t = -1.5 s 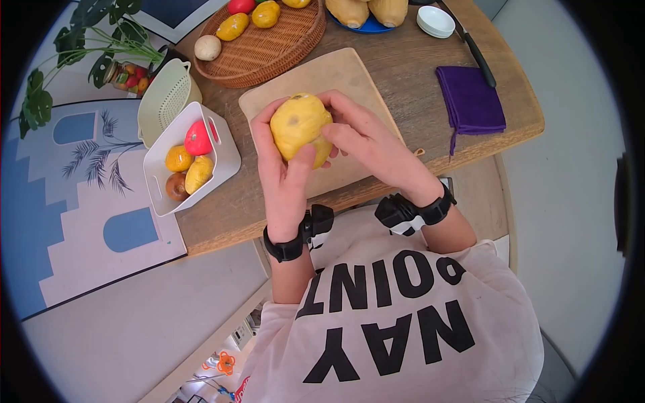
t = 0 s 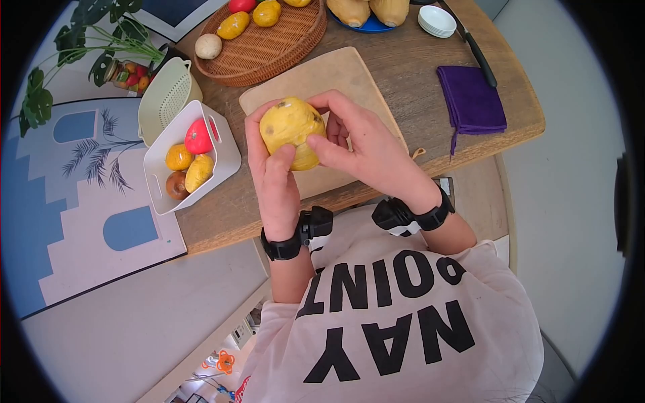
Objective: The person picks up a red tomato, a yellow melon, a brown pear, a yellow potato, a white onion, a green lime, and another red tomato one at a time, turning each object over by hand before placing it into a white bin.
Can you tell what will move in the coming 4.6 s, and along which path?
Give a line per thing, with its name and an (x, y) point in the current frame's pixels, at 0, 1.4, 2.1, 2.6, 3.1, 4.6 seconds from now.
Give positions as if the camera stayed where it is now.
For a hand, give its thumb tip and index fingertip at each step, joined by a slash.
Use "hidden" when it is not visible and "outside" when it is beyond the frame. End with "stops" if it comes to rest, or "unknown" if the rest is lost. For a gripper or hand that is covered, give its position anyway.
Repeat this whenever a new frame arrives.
pale yellow potato: (292, 132) (292, 132) (292, 123) (289, 130) (298, 142) (178, 149)
left hand: (289, 146)/(272, 102) (289, 148)/(269, 104) (270, 124)/(262, 98) (240, 127)/(269, 98) (306, 159)/(289, 104) (178, 176)/(158, 166)
right hand: (311, 142)/(307, 111) (308, 145)/(310, 114) (298, 142)/(298, 93) (293, 176)/(285, 89) (304, 139)/(288, 100) (256, 29)/(253, 10)

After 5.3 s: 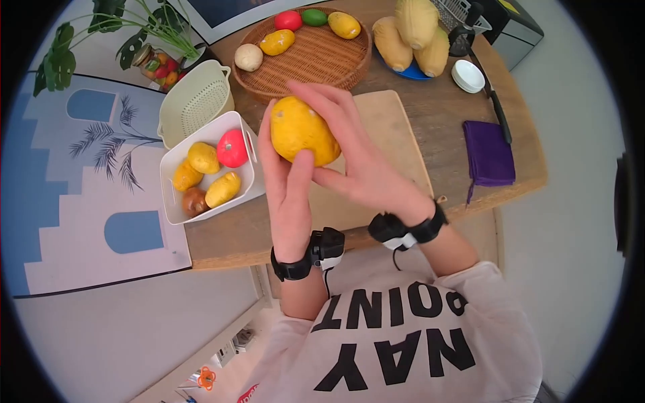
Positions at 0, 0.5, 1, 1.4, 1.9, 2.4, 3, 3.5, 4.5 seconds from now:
wrinkled golden yellow melon: (304, 131) (345, 195) (341, 215) (353, 192) (336, 188) (346, 200) (351, 211) (328, 202) (343, 187)
left hand: (306, 152)/(272, 109) (345, 225)/(321, 148) (365, 234)/(318, 162) (368, 211)/(334, 149) (343, 207)/(307, 151) (344, 222)/(321, 152) (356, 238)/(340, 170) (301, 197)/(302, 158) (337, 197)/(320, 154)
right hand: (306, 167)/(294, 87) (342, 202)/(335, 186) (346, 241)/(335, 178) (368, 187)/(340, 155) (354, 187)/(330, 146) (370, 181)/(338, 154) (368, 211)/(335, 168) (337, 211)/(326, 155) (356, 182)/(343, 127)

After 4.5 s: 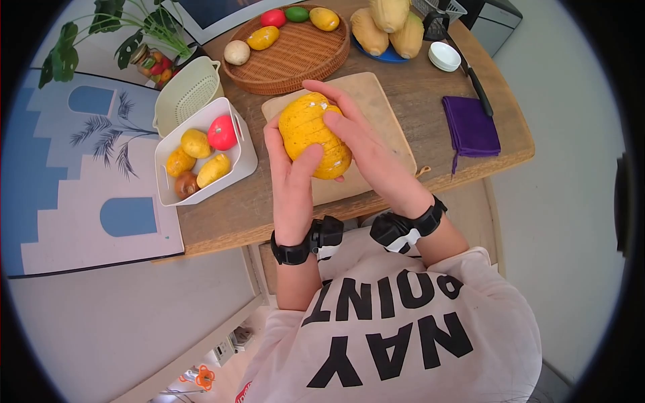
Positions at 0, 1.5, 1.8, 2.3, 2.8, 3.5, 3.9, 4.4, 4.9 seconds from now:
wrinkled golden yellow melon: (314, 135) (304, 131) (302, 130) (316, 120) (306, 141) (312, 160) (303, 141) (300, 135) (294, 132)
left hand: (307, 139)/(294, 110) (283, 134)/(296, 114) (260, 136)/(284, 109) (292, 129)/(286, 92) (273, 135)/(298, 113) (331, 182)/(297, 121) (305, 141)/(290, 118) (273, 130)/(280, 115) (273, 135)/(289, 110)
right hand: (322, 122)/(311, 84) (309, 178)/(302, 86) (311, 162)/(309, 85) (322, 133)/(319, 76) (317, 147)/(305, 101) (327, 131)/(322, 126) (319, 131)/(314, 110) (310, 154)/(308, 100) (305, 179)/(290, 104)

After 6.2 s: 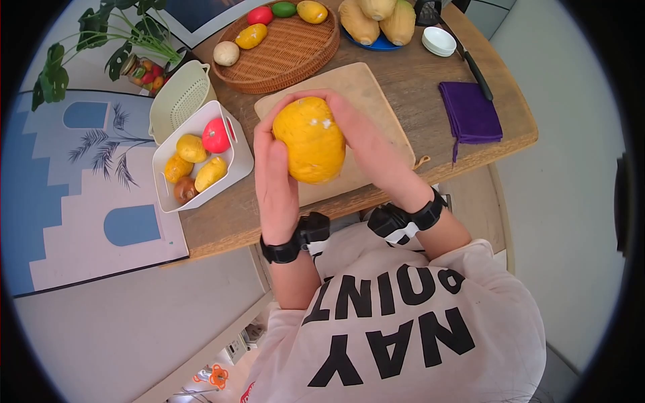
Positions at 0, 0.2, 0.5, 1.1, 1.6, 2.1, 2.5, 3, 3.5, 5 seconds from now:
wrinkled golden yellow melon: (309, 139) (309, 139) (292, 137) (291, 135) (288, 135) (288, 139) (299, 144) (315, 156) (281, 133) (192, 162)
left hand: (284, 142)/(282, 101) (285, 134)/(285, 107) (250, 136)/(270, 116) (250, 132)/(271, 114) (245, 135)/(270, 107) (264, 138)/(261, 106) (327, 175)/(273, 100) (319, 182)/(305, 113) (241, 140)/(270, 117) (182, 159)/(144, 173)
right hand: (328, 102)/(299, 101) (321, 108)/(297, 101) (294, 170)/(290, 89) (306, 186)/(288, 86) (300, 181)/(286, 91) (305, 169)/(285, 97) (309, 160)/(293, 105) (317, 128)/(309, 119) (292, 175)/(286, 112) (305, 18)/(302, 10)

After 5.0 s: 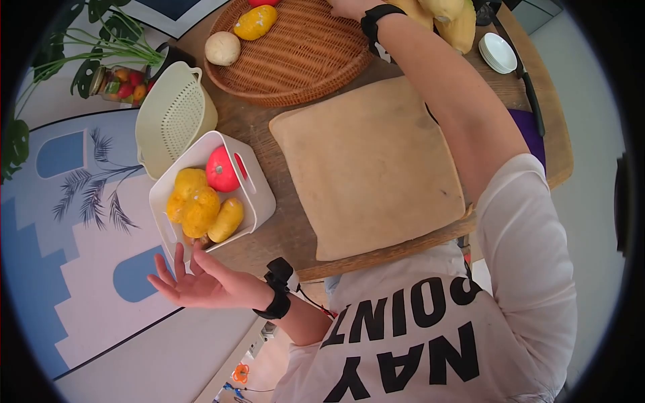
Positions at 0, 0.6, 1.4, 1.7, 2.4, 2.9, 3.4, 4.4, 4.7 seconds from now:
speckled yellow papaya: hidden (286, 256) outside (379, 366) (348, 347) (349, 344) (339, 344) (380, 330) (375, 337)
left hand: (192, 251)/(149, 273) (335, 234)/(252, 215) (315, 331)/(295, 282) (366, 310)/(326, 262) (273, 309)/(292, 227) (269, 282)/(284, 214) (278, 277)/(256, 212) (368, 274)/(354, 252) (387, 279)/(339, 262)
right hand: outside (304, 180)/(266, 131) (362, 332)/(346, 277) (394, 309)/(364, 248) (350, 304)/(348, 219) (347, 315)/(353, 224) (356, 300)/(347, 236) (375, 295)/(347, 223) (396, 287)/(341, 224)

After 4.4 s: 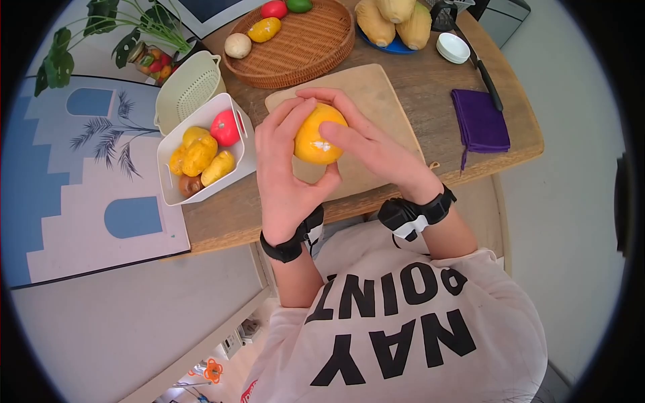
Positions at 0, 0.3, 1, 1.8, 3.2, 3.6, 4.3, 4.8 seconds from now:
speckled yellow papaya: (319, 134) (314, 138) (285, 128) (282, 135) (306, 132) (301, 126) (286, 131) (298, 132)
left hand: (325, 161)/(304, 103) (338, 157)/(293, 100) (285, 123)/(255, 103) (256, 136)/(251, 112) (317, 150)/(278, 104) (273, 137)/(266, 110) (270, 140)/(240, 100) (329, 156)/(283, 101)
right hand: (318, 130)/(302, 95) (328, 107)/(299, 97) (308, 166)/(288, 97) (320, 173)/(282, 124) (327, 154)/(310, 98) (321, 156)/(310, 112) (329, 170)/(296, 101) (317, 159)/(294, 89)

